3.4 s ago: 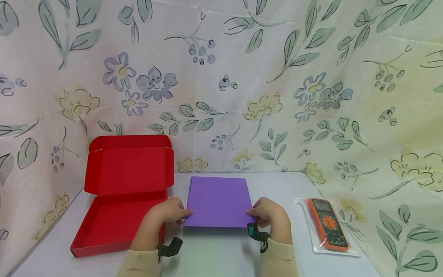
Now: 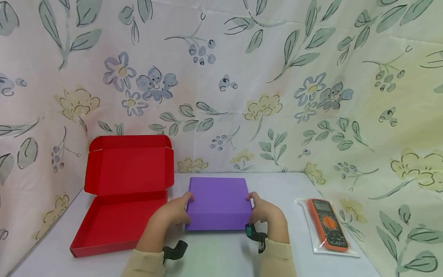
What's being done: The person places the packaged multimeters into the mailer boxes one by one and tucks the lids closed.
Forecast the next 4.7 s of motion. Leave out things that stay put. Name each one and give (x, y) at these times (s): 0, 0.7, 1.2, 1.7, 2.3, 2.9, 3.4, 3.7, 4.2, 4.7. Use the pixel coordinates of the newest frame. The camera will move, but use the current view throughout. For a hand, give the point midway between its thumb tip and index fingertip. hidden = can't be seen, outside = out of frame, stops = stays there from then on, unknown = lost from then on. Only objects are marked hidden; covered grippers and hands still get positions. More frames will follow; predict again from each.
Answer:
purple mailer box: (219, 203) (219, 203) (219, 202) (219, 202) (218, 200) (218, 200) (217, 200) (218, 200) (227, 199) (234, 197)
left hand: (191, 213) (191, 212) (192, 215) (194, 211) (196, 211) (190, 207) (191, 201) (196, 202) (205, 205) (211, 206)
right hand: (247, 212) (247, 214) (246, 214) (244, 214) (244, 213) (243, 208) (222, 206) (220, 209) (225, 207) (223, 207)

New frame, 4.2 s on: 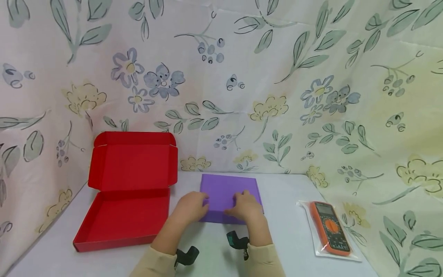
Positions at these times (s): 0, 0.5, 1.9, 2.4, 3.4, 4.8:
purple mailer box: (230, 199) (238, 197) (243, 196) (252, 194) (268, 191) (268, 187)
left hand: (208, 204) (214, 205) (214, 207) (213, 207) (214, 209) (199, 193)
right hand: (229, 207) (227, 206) (229, 201) (238, 201) (254, 197) (254, 193)

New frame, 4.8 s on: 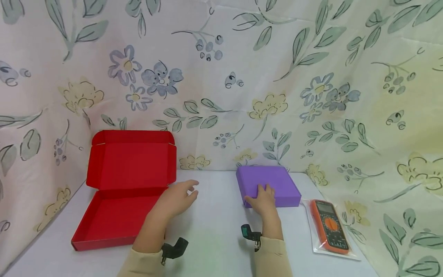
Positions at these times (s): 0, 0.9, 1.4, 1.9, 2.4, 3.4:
left hand: (197, 192) (161, 182) (148, 182) (130, 183) (121, 184) (107, 186)

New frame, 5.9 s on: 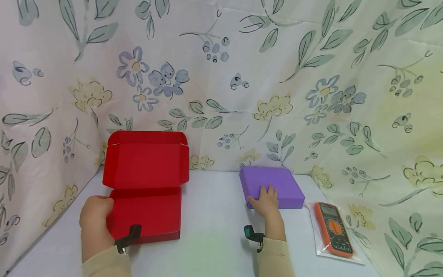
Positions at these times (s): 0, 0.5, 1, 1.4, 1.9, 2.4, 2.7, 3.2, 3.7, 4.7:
red mailer box: hidden hidden (160, 191) (166, 190) (175, 191) (180, 192) (182, 191) (185, 192) stops

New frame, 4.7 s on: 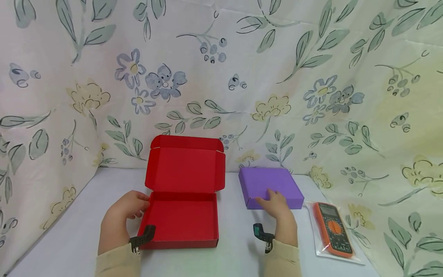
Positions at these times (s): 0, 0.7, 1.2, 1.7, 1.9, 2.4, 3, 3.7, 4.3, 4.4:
right hand: (263, 194) (269, 196) (273, 196) (275, 196) (276, 196) (279, 197) (289, 196) (299, 199) (309, 204) (311, 204)

